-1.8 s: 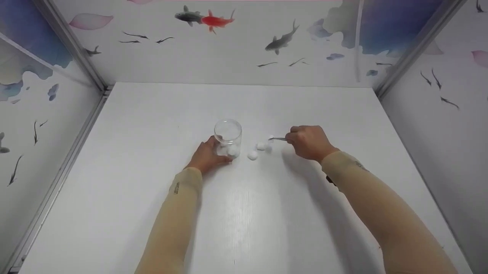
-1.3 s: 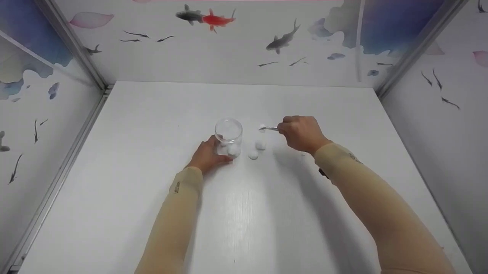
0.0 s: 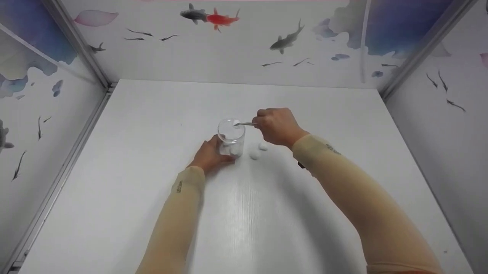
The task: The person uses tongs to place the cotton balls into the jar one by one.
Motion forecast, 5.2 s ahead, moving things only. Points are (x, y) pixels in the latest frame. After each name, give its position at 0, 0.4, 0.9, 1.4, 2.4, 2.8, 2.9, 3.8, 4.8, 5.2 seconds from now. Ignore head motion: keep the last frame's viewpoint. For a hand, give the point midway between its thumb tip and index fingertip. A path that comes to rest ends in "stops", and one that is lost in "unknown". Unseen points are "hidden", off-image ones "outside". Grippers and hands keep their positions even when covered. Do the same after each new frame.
metal tweezers: (246, 123) (246, 124) (247, 123) (266, 120) (281, 137) (281, 141) (281, 141) (273, 147) stops
right hand: (259, 126) (259, 126) (261, 126) (279, 124) (292, 141) (292, 145) (291, 146) (284, 150) stops

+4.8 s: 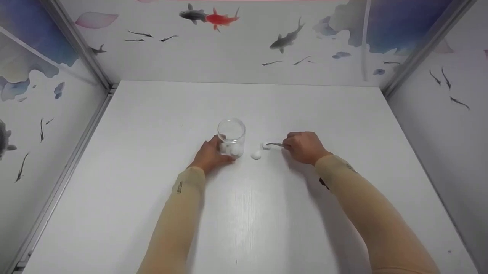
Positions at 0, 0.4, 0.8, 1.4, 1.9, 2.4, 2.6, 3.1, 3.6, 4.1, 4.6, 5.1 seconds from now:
metal tweezers: (277, 144) (277, 146) (276, 148) (278, 143) (270, 124) (246, 122) (244, 125) (246, 126) (265, 128) (272, 141) (271, 149) (269, 153)
white cotton ball: (266, 145) (267, 146) (267, 147) (269, 143) (262, 125) (238, 123) (236, 126) hidden hidden hidden hidden hidden
right hand: (287, 147) (288, 149) (286, 150) (288, 145) (282, 128) (259, 124) (258, 126) (260, 127) (276, 132) (284, 145) (282, 152) (280, 156)

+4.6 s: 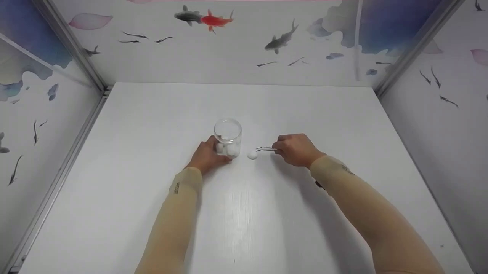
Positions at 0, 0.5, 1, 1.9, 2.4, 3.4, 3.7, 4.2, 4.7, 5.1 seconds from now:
metal tweezers: (267, 149) (265, 153) (263, 154) (279, 139) (277, 134) (251, 122) (247, 124) (246, 124) (260, 122) (268, 142)
white cotton ball: (252, 155) (252, 155) (252, 156) (270, 138) (267, 132) (239, 122) (236, 124) hidden hidden hidden
right hand: (279, 152) (276, 155) (274, 156) (291, 142) (290, 137) (264, 124) (260, 125) (260, 126) (272, 126) (279, 146)

